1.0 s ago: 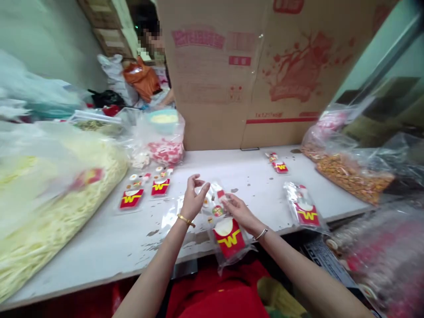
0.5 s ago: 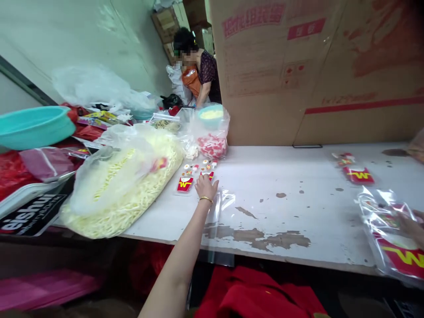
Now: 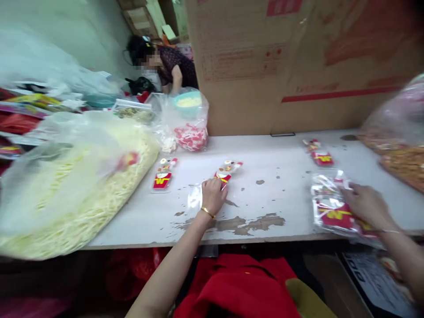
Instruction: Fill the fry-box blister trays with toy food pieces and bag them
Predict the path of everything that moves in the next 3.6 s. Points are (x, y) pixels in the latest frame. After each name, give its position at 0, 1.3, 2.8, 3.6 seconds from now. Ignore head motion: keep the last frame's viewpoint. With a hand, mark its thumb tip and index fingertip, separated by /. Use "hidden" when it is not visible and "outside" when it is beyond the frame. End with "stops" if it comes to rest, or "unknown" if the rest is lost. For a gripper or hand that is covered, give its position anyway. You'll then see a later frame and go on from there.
red fry-box blister tray: (225, 175) (241, 197) (226, 221) (230, 211)
clear plastic packaging bag: (197, 200) (194, 204) (198, 200) (224, 214)
left hand: (225, 186)/(223, 187) (220, 211)/(216, 210) (209, 221)/(207, 225) (217, 222)/(219, 210)

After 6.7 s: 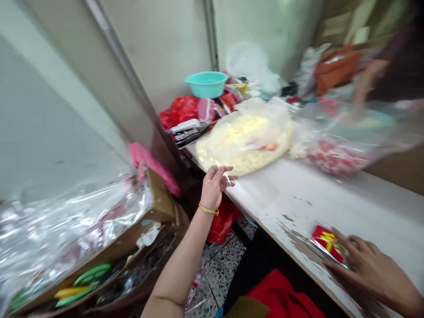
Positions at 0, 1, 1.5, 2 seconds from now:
red fry-box blister tray: hidden (397, 282) (361, 275) (341, 264)
clear plastic packaging bag: (222, 175) (291, 201) (299, 207) (313, 207)
left hand: (223, 169)/(223, 173) (319, 229)/(313, 226) (329, 229)/(319, 230) (327, 244)/(338, 232)

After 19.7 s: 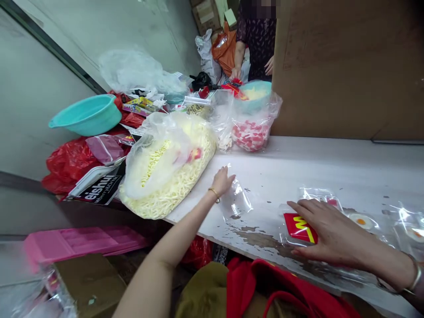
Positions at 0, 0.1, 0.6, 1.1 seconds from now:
red fry-box blister tray: (321, 230) (320, 232) (324, 237) (268, 220)
clear plastic packaging bag: (235, 196) (233, 192) (234, 188) (221, 188)
left hand: (233, 178)/(227, 169) (243, 186)/(232, 174) (242, 207)/(238, 198) (240, 197)/(237, 200)
right hand: (295, 247)/(289, 207) (293, 248)/(287, 208) (296, 250)/(293, 213) (254, 234)/(248, 196)

